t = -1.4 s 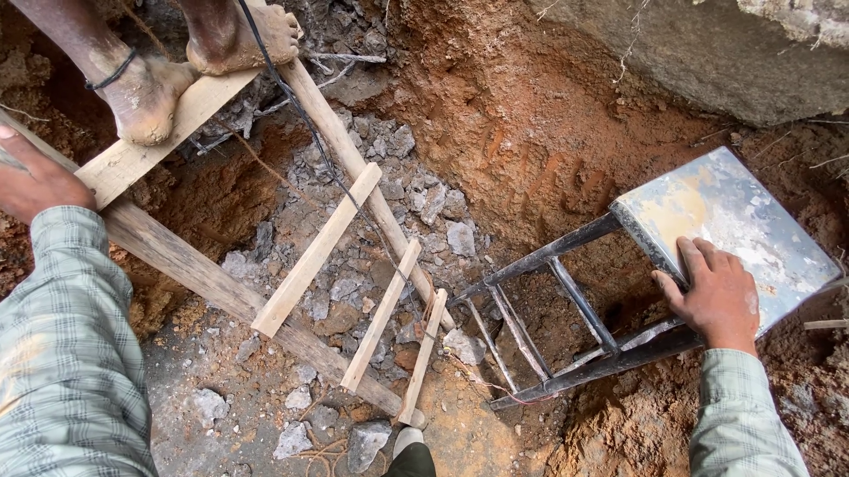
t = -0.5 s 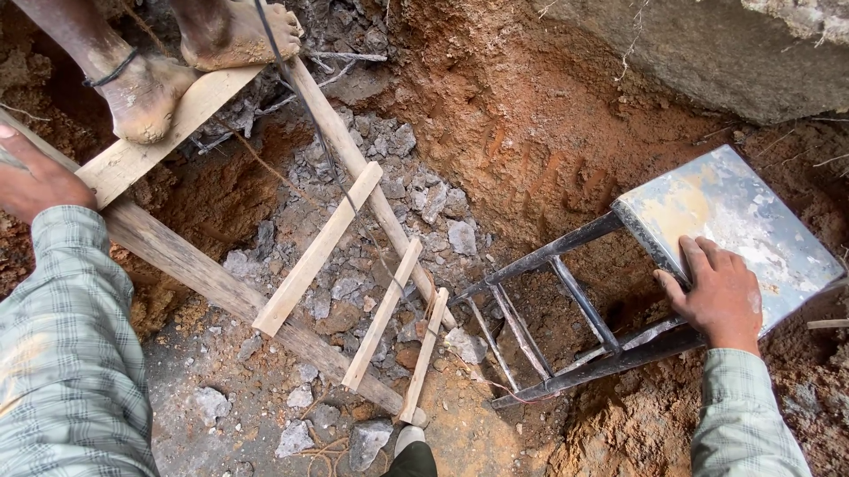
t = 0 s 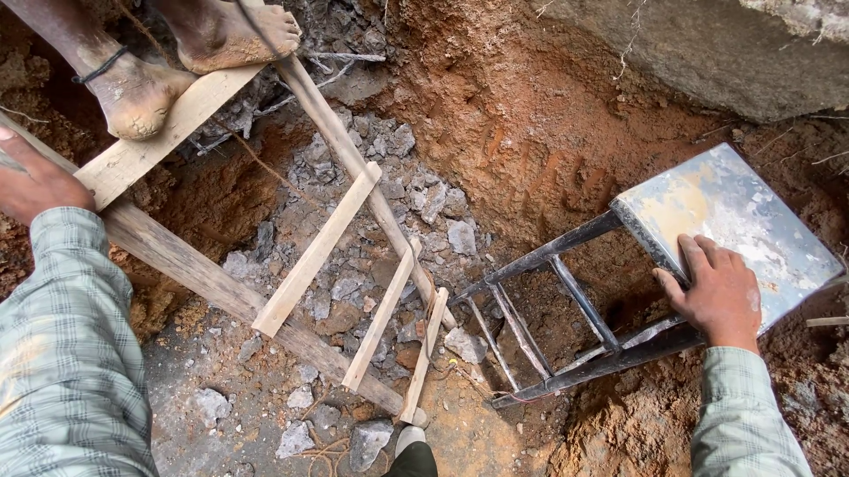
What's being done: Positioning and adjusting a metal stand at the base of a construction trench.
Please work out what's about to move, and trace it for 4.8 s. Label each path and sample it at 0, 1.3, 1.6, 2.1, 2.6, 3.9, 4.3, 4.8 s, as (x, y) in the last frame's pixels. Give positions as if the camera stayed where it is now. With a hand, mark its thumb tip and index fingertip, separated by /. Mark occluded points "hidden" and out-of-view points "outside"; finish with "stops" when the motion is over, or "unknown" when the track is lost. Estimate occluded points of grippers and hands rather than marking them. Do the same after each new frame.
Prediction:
left hand: (7, 146)/(5, 147) (11, 143)/(19, 145) (14, 142)/(24, 145) (15, 138)/(14, 141) (11, 136)/(20, 143) (16, 145)/(31, 147) (22, 147)/(39, 151) (19, 147)/(39, 153)

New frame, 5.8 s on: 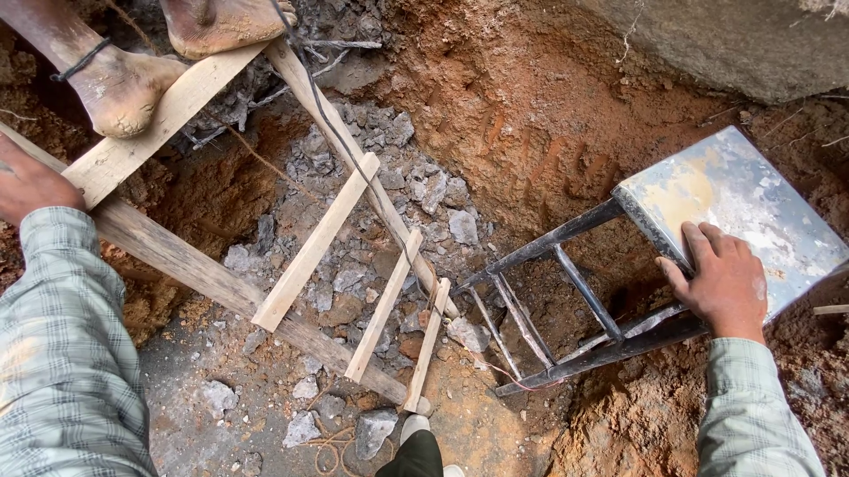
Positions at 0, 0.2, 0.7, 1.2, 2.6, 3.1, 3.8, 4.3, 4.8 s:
metal stand with paint-stained square top: (679, 257) (679, 257) (680, 258) (682, 261) (686, 254) (699, 274) (696, 282) (757, 300) (741, 313)
left hand: outside/(23, 152) outside/(26, 150) outside/(29, 152) (8, 160)/(28, 145) unknown
right hand: (657, 264)/(688, 226) (657, 265)/(687, 227) (657, 264)/(688, 226) (660, 268)/(689, 230) (785, 259)/(823, 266) (794, 284)/(785, 295) (726, 297)/(726, 282) (711, 336)/(708, 309) (737, 355)/(727, 335)

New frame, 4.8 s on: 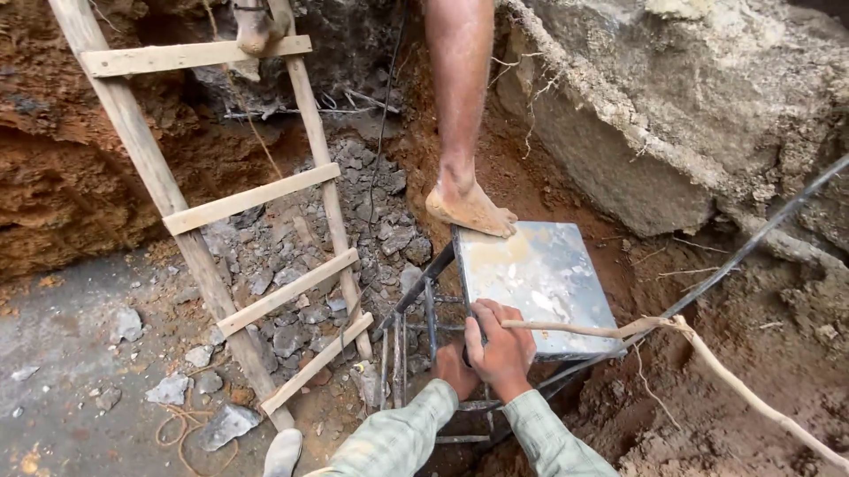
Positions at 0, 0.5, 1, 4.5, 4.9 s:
metal stand with paint-stained square top: (517, 315) (522, 322) (520, 326) (490, 289) (508, 305)
left hand: (482, 355)/(475, 336) (492, 364)/(481, 348) (485, 376)/(478, 357) (451, 349)/(445, 334) (474, 354)/(468, 342)
right hand: (471, 321)/(474, 307) (538, 364)/(527, 312) (538, 374)/(522, 309) (518, 348)/(507, 285) (526, 347)/(521, 288)

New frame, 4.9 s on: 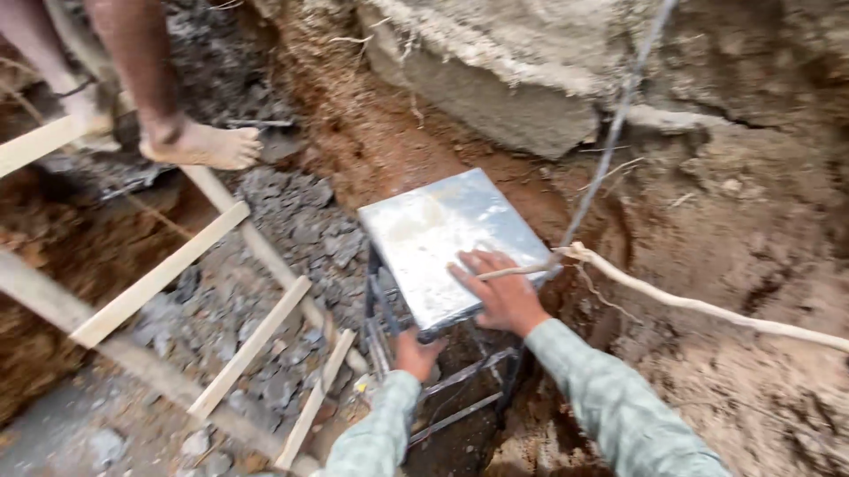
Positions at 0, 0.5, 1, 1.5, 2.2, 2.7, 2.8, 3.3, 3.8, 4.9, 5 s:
metal stand with paint-stained square top: (454, 282) (468, 281) stops
left hand: (444, 340)/(435, 331) (458, 339)/(452, 329) (458, 342)/(454, 334) stops
right hand: (481, 315)/(452, 264) (492, 314)/(466, 269) (493, 321)/(465, 270) stops

